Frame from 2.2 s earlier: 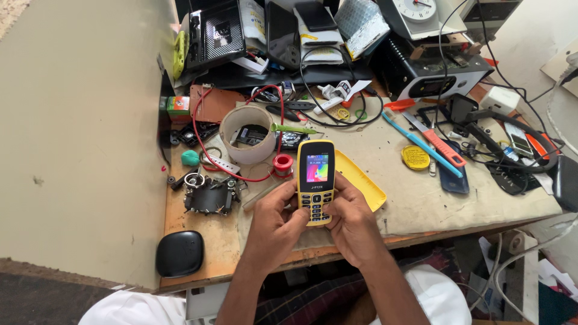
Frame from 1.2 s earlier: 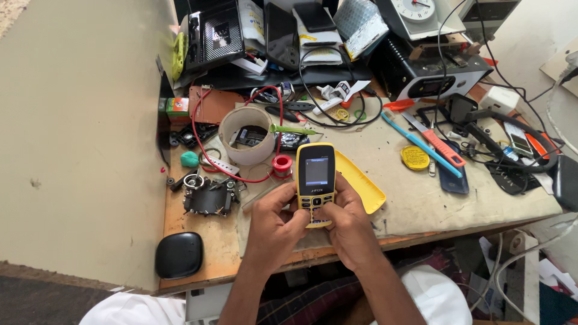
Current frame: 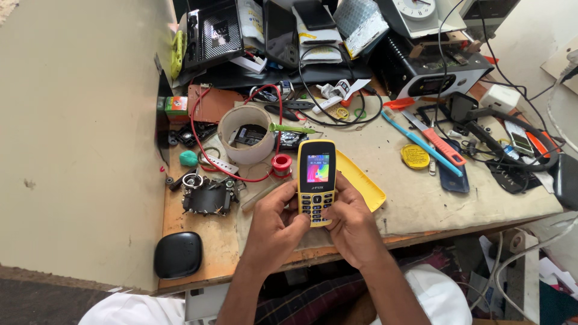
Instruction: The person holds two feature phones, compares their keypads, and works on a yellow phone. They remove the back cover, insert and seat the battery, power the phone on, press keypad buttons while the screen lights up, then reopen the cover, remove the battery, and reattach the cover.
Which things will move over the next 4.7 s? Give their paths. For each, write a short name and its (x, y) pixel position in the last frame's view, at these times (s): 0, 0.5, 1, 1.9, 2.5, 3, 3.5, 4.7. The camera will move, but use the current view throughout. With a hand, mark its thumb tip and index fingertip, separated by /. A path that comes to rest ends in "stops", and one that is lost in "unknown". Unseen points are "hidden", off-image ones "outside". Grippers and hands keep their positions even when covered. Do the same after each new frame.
yellow feature phone: (316, 184) (317, 185) (316, 185) (318, 183) (320, 184) (318, 185) (299, 202) (320, 229)
left hand: (307, 217)/(316, 186) (306, 217)/(318, 190) (306, 215)/(316, 187) (311, 206)/(318, 180) (312, 205)/(319, 180) (309, 211)/(319, 186) (309, 214)/(301, 179) (306, 236)/(311, 209)
right hand: (326, 212)/(314, 172) (326, 209)/(316, 176) (326, 208)/(315, 176) (315, 214)/(316, 173) (314, 210)/(315, 168) (330, 207)/(316, 173) (324, 215)/(313, 187) (336, 253)/(338, 222)

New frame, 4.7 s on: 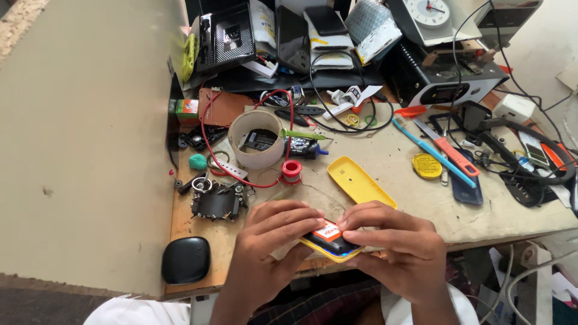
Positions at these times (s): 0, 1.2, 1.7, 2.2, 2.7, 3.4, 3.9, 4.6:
yellow feature phone: (330, 238) (326, 247) (349, 245) (341, 252) (342, 260) (313, 246) (298, 255) (330, 186)
left hand: (315, 245)/(321, 218) (328, 280)/(323, 238) (346, 263)/(341, 233) (344, 267)/(335, 244) (332, 274)/(336, 253) (311, 278)/(300, 233) (281, 286)/(276, 251) (310, 211)/(314, 197)
right hand: (346, 264)/(349, 233) (353, 276)/(350, 248) (370, 271)/(370, 240) (354, 276)/(361, 248) (367, 285)/(364, 259) (332, 258)/(331, 238) (318, 266)/(314, 243) (340, 212)/(320, 181)

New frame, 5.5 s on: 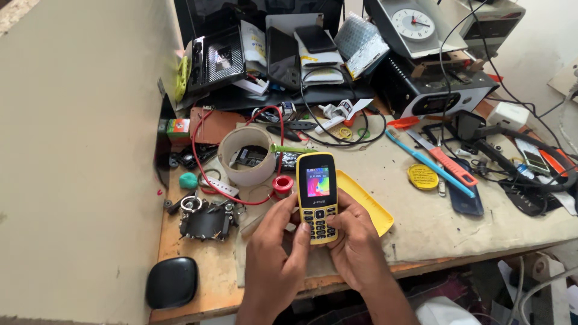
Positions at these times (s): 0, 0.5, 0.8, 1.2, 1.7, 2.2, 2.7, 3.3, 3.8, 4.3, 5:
left hand: (306, 224)/(299, 191) (312, 232)/(315, 205) (309, 229)/(313, 203) (309, 229)/(314, 206) (309, 229)/(313, 207) (310, 227)/(314, 206) (313, 231)/(318, 209) (306, 226)/(308, 205) (307, 233)/(305, 199) (310, 232)/(313, 202) (310, 239)/(308, 201)
right hand: (329, 218)/(313, 190) (317, 228)/(317, 195) (318, 229)/(316, 194) (323, 229)/(313, 195) (323, 228)/(312, 195) (325, 228)/(314, 194) (326, 226)/(316, 195) (331, 226)/(316, 192) (325, 230)/(313, 189) (315, 232)/(312, 187) (318, 236)/(312, 189)

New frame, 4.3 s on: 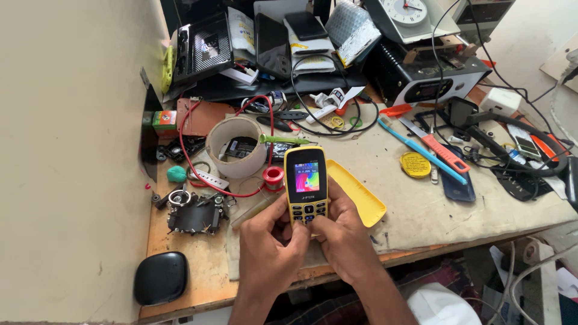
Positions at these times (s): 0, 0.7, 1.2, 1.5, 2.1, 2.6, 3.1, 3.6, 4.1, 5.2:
right hand: (307, 222)/(304, 178) (310, 226)/(304, 179) (309, 224)/(303, 180) (315, 226)/(304, 179) (326, 213)/(306, 184) (324, 224)/(305, 184) (311, 220)/(298, 179) (323, 227)/(302, 177) (323, 217)/(302, 181) (325, 226)/(302, 188)

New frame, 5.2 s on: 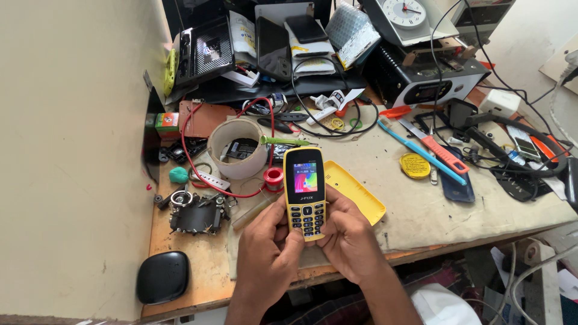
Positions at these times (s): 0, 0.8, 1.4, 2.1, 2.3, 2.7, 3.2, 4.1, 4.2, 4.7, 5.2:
left hand: (301, 226)/(298, 189) (301, 226)/(299, 192) (299, 228)/(300, 193) (290, 220)/(293, 192) (291, 217)/(296, 193) (292, 216)/(296, 193) (290, 213)/(294, 190) (290, 215)/(295, 194) (291, 215)/(295, 195) stops
right hand: (326, 226)/(302, 189) (313, 223)/(301, 190) (312, 223)/(299, 188) (316, 224)/(297, 187) (314, 220)/(300, 186) (315, 221)/(304, 183) (313, 222)/(301, 184) (315, 224)/(299, 189) (316, 222)/(300, 187) (318, 220)/(302, 193) (317, 217)/(301, 194)

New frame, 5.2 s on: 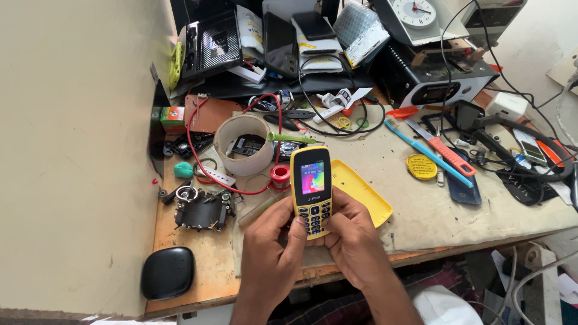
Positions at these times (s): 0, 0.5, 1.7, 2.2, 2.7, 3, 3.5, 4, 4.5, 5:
left hand: (301, 216)/(303, 195) (300, 216)/(304, 196) (307, 222)/(307, 200) (306, 221)/(309, 202) (305, 225)/(309, 200) (307, 227)/(309, 200) (305, 230)/(309, 199) (305, 227)/(309, 201) (306, 228)/(308, 201) (304, 232)/(307, 199)

